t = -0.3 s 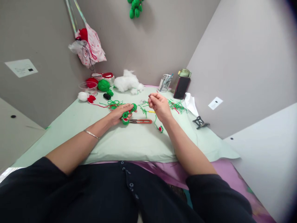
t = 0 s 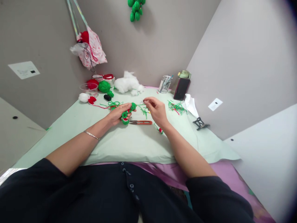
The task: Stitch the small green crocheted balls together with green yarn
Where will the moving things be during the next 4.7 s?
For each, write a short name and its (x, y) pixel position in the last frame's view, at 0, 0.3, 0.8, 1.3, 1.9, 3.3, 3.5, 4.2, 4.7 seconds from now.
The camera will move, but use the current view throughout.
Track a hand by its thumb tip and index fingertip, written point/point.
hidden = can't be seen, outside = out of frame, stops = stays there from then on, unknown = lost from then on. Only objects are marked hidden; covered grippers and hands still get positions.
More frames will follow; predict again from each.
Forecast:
green crocheted ball cluster with red and white details: (128, 113) (128, 113) (128, 113) (129, 113) (130, 114) (133, 119) (133, 120) (131, 114) (131, 114)
sewing needle threaded with green yarn: (143, 101) (137, 109) (137, 110) (137, 110) (138, 109) (144, 101) (157, 94) (138, 106) (137, 109)
left hand: (133, 104)/(134, 109) (133, 104)/(135, 107) (134, 104)/(133, 107) (135, 108)/(134, 106) (135, 107)/(132, 108) (141, 116)/(140, 117) (141, 117)/(140, 119) (134, 106)/(136, 107) (134, 107)/(136, 106)
right hand: (145, 102)/(144, 102) (139, 109)/(137, 111) (140, 110)/(138, 112) (138, 110)/(137, 111) (137, 109)/(137, 109) (144, 99)/(146, 104) (154, 92)/(158, 99) (140, 107)/(139, 107) (139, 110)/(138, 111)

